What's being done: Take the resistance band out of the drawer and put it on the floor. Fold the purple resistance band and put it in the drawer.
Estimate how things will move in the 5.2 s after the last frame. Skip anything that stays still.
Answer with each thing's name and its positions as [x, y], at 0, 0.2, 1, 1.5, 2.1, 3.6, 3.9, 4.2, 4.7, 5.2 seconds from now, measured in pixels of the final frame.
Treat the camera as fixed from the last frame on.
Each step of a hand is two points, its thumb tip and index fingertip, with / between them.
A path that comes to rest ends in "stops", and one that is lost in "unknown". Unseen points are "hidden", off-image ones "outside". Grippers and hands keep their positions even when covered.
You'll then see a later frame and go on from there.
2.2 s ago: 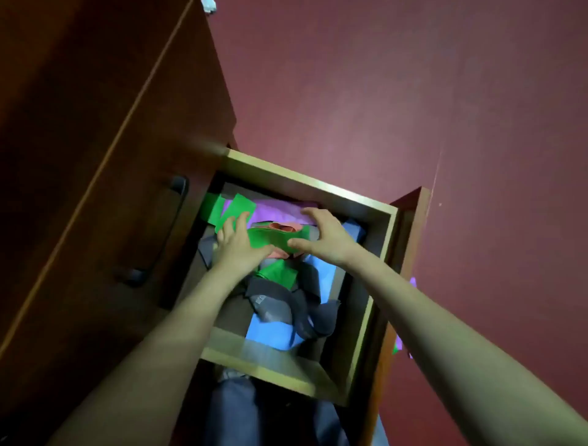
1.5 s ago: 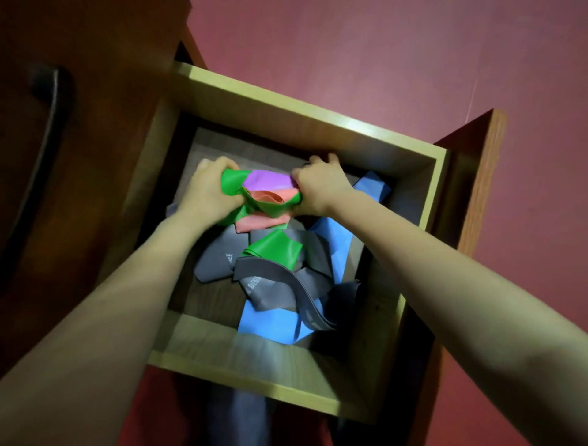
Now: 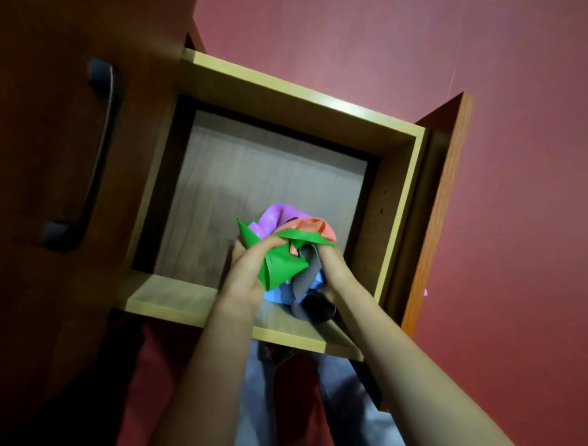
bundle of multicolored resistance bands: hidden [291, 226] [361, 178] [522, 273] [411, 287] stops
purple resistance band: hidden [279, 179] [400, 77] [543, 218] [425, 285] [388, 236] [388, 240] [398, 268] [386, 274] [382, 286]
pink resistance band: hidden [311, 190] [395, 110] outside [384, 300] stops

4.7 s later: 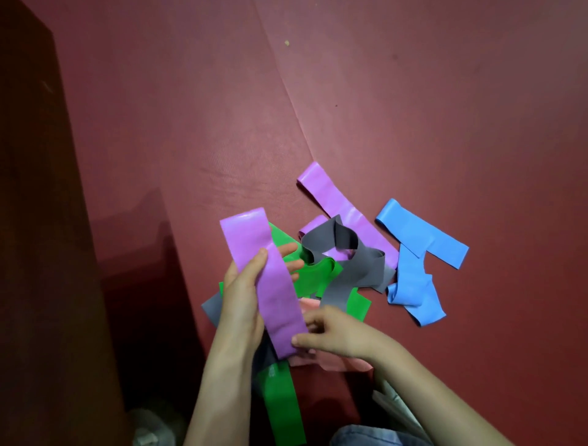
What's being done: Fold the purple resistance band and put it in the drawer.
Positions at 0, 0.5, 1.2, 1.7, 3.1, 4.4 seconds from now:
purple resistance band: [270, 280] [284, 305] [284, 305] [287, 313] [292, 343] [290, 341]
purple resistance band: [314, 225] [314, 225] [312, 248] [297, 251] [298, 285] [278, 269]
left hand: [270, 250]/[288, 246] [275, 268]/[293, 265] [267, 263]/[289, 262] [259, 246]/[285, 241] [293, 255]/[304, 252] [262, 225]/[283, 229]
right hand: [289, 339]/[287, 343] [306, 245]/[299, 233] [310, 232]/[325, 238] [302, 253]/[323, 250] [297, 269]/[304, 255] [286, 310]/[287, 309]

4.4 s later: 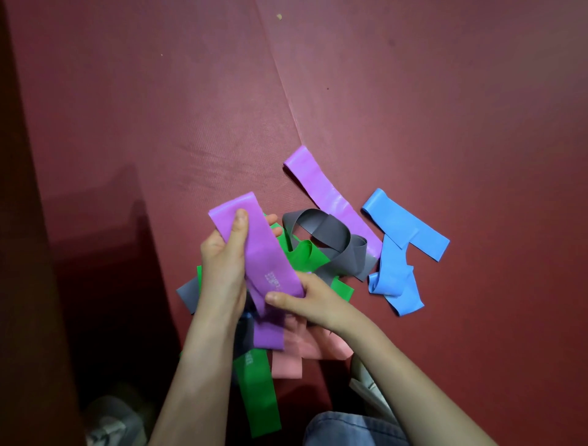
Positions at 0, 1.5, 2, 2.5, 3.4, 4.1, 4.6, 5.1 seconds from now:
purple resistance band: [268, 329] [263, 312] [261, 307] [263, 312] [263, 338] [260, 334] [261, 337] [260, 323]
purple resistance band: [259, 253] [267, 280] [268, 277] [271, 281] [277, 338] [276, 336] [280, 339] [276, 327]
purple resistance band: [331, 198] [331, 198] [306, 172] [288, 197] [255, 267] [263, 266] [266, 269] [252, 257]
left hand: [244, 207]/[267, 212] [253, 221]/[272, 224] [255, 224]/[271, 225] [256, 227]/[272, 227] [251, 237]/[264, 245] [263, 222]/[286, 228] [266, 232]/[285, 234] [237, 206]/[269, 212]
right hand: [266, 297]/[267, 297] [297, 273]/[303, 277] [302, 183]/[312, 166] [290, 194]/[287, 195] [263, 259]/[253, 238] [279, 251]/[279, 234] [272, 252]/[280, 239] [275, 280]/[272, 283]

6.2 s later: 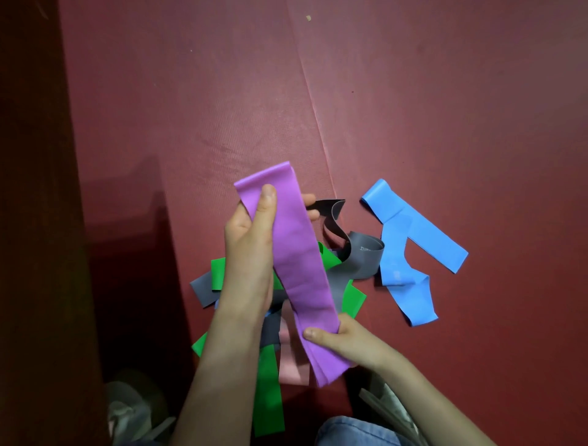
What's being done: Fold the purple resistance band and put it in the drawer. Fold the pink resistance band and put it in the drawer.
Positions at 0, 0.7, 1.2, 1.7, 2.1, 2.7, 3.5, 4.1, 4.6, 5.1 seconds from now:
purple resistance band: [296, 267] [326, 212] [437, 171] [185, 215] outside outside outside outside outside hidden
purple resistance band: [298, 269] [326, 212] [437, 171] [185, 215] outside outside outside outside outside hidden
purple resistance band: [296, 262] [326, 212] [437, 171] [185, 215] outside outside outside outside outside hidden
left hand: [271, 182]/[302, 188] [265, 77]/[320, 68] unknown
right hand: [300, 334]/[300, 336] [473, 390]/[412, 344] unknown

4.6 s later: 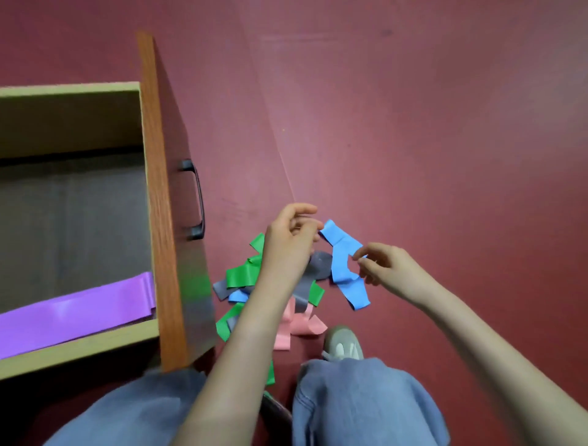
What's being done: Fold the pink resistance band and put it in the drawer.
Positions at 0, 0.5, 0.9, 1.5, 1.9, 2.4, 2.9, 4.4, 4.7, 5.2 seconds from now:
pink resistance band: [285, 326] [285, 326] [285, 326] [283, 304] [284, 290] [289, 278] [290, 272] [276, 302] [276, 310] [278, 310]
left hand: [310, 223]/[319, 212] [267, 253]/[270, 245] [269, 280]/[273, 272] [268, 286]/[279, 293] [271, 267]/[290, 271] [295, 284]/[299, 275] [289, 269]/[293, 266] [282, 260]/[287, 257] [283, 287]/[289, 281] [288, 280]/[292, 277]
right hand: [361, 260]/[353, 265] [311, 260]/[305, 261] [292, 289]/[294, 299] [285, 284]/[290, 285] [292, 291]/[293, 292] [290, 266]/[286, 268] [293, 268]/[301, 258] [271, 308]/[260, 323] [285, 308]/[284, 317] [318, 338]/[314, 314]

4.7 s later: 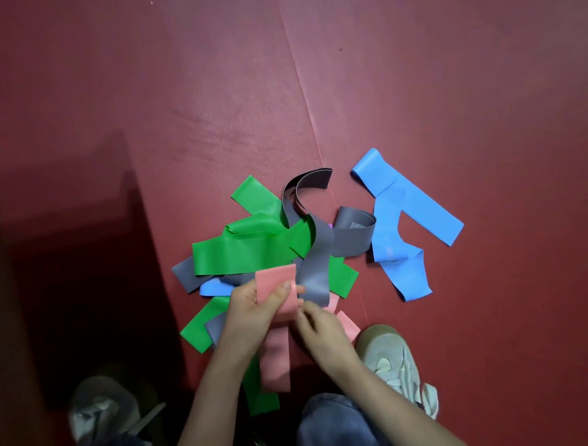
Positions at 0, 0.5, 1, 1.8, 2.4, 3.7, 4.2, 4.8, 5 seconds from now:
pink resistance band: [277, 317] [279, 321] [278, 318] [279, 310] [279, 302] [269, 324] [269, 289] [292, 282] [288, 297]
pink resistance band: [344, 322] [320, 325] [313, 321] [304, 309] [304, 293] [287, 258] [288, 232] [309, 224] [298, 219]
left hand: [288, 285]/[298, 279] [296, 274]/[304, 271] [291, 266]/[300, 258] [295, 271]/[307, 272] [272, 231]/[295, 225] [281, 220]/[311, 216] [277, 194]/[327, 188] [289, 178]/[350, 166] [284, 182]/[342, 174]
right hand: [291, 311]/[290, 322] [345, 347]/[339, 307] [331, 301]/[328, 303] [298, 290]/[299, 282] [309, 263]/[307, 258] [278, 260]/[278, 218] [291, 264]/[295, 278] [313, 279]/[307, 269] [288, 266]/[294, 267]

